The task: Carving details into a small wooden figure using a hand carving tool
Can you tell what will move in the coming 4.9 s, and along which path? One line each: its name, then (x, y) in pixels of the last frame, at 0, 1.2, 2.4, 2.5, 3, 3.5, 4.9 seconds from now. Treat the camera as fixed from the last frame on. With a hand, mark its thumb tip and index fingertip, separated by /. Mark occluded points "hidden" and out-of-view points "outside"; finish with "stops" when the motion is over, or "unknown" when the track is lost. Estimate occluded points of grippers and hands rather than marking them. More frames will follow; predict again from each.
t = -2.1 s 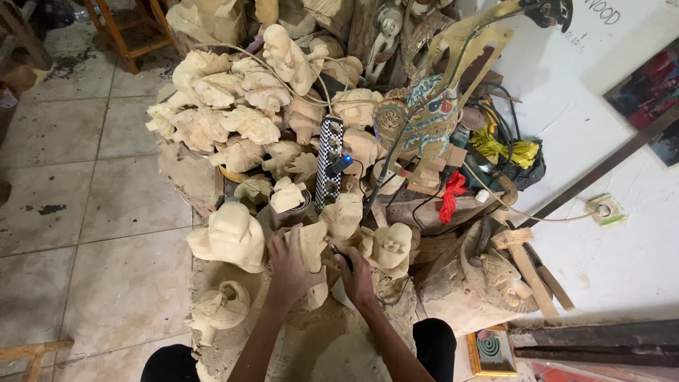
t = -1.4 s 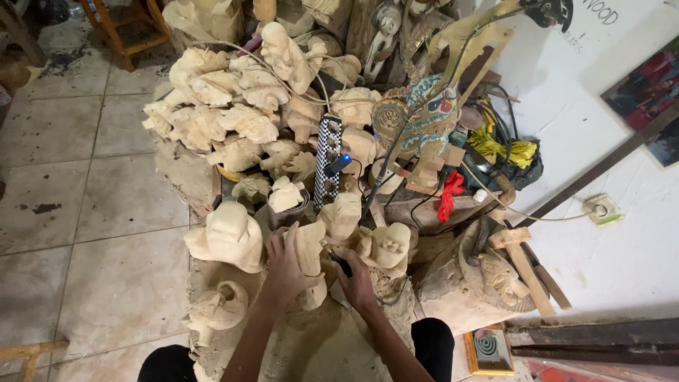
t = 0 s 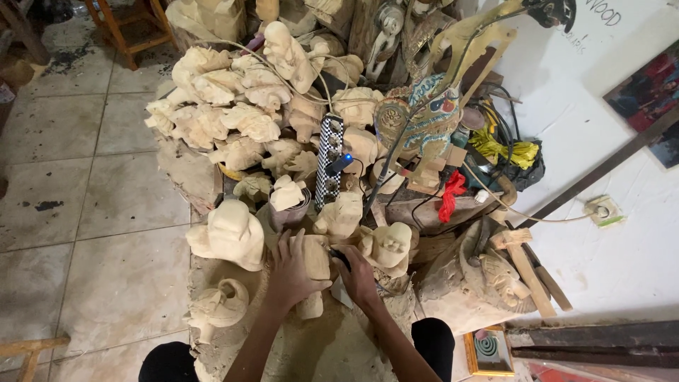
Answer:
black hand carving tool: (341, 257) (339, 261) (329, 278) (333, 274) (333, 259) (344, 261) (348, 255)
left hand: (331, 283)/(302, 229) (321, 282)/(298, 228) (294, 246)/(297, 221) (300, 250)/(302, 226) (293, 252)/(295, 225) (314, 284)/(295, 226) (326, 289)/(294, 225)
right hand: (333, 257)/(335, 248) (334, 262)/(332, 252) (324, 279)/(322, 268) (325, 277)/(322, 268) (329, 260)/(325, 253) (332, 258)/(331, 252) (344, 258)/(341, 248)

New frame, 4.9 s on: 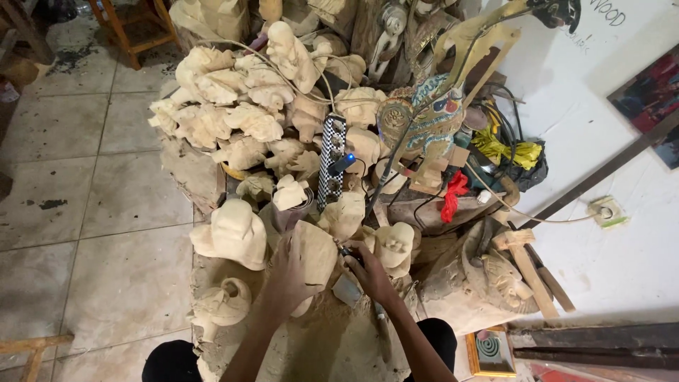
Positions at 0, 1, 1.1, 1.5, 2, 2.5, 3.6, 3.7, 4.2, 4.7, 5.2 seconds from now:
black hand carving tool: (351, 255) (341, 264) (345, 260) (339, 274) (333, 276) (333, 263) (339, 249) stops
right hand: (347, 258)/(344, 248) (336, 267)/(336, 258) (339, 262)/(338, 253) (328, 277)/(325, 270) (323, 278)/(325, 273) (327, 267)/(329, 266) (331, 244)/(331, 244) (331, 247)/(333, 247) (333, 248)/(335, 249) stops

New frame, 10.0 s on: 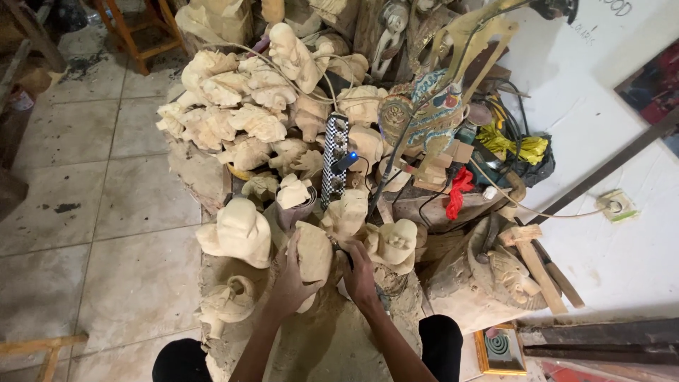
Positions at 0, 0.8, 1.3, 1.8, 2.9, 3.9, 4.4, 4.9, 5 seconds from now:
left hand: (329, 279)/(299, 230) (322, 277)/(305, 228) (325, 280)/(313, 235) (325, 279)/(313, 234) (324, 280)/(311, 236) stops

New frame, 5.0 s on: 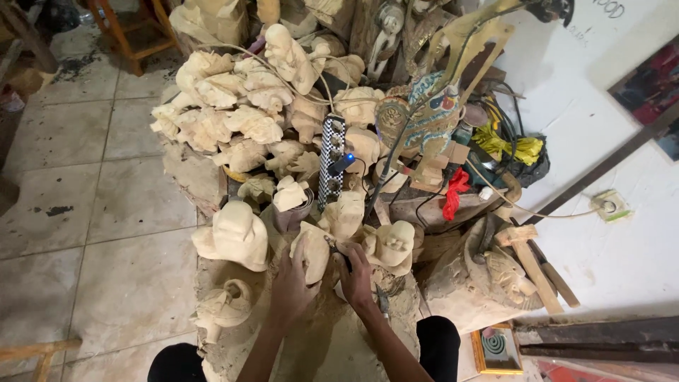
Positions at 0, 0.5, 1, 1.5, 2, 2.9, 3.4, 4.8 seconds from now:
right hand: (336, 254)/(336, 248) (338, 253)/(341, 246) (339, 254)/(340, 245) (339, 253)/(340, 247) (348, 249)/(349, 243) (338, 252)/(338, 247) (337, 252)/(338, 247) (332, 254)/(331, 245)

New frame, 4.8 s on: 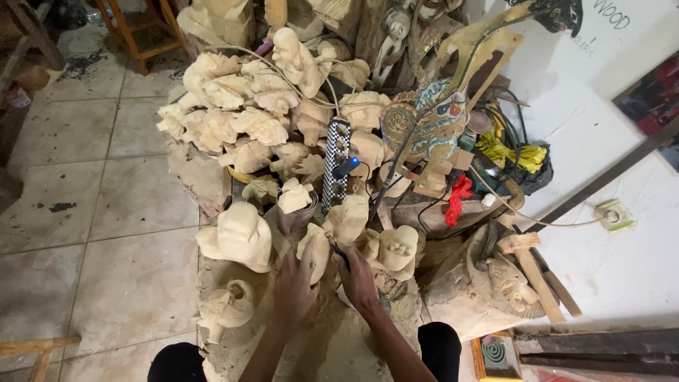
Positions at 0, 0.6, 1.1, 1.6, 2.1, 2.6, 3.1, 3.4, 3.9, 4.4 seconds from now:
left hand: (318, 280)/(313, 238) (329, 271)/(311, 237) (319, 274)/(312, 237) (320, 276)/(308, 239) (326, 277)/(311, 238) (318, 275)/(311, 238) (330, 274)/(311, 238) (335, 274)/(312, 238) (320, 278)/(312, 235) (322, 277)/(311, 236)

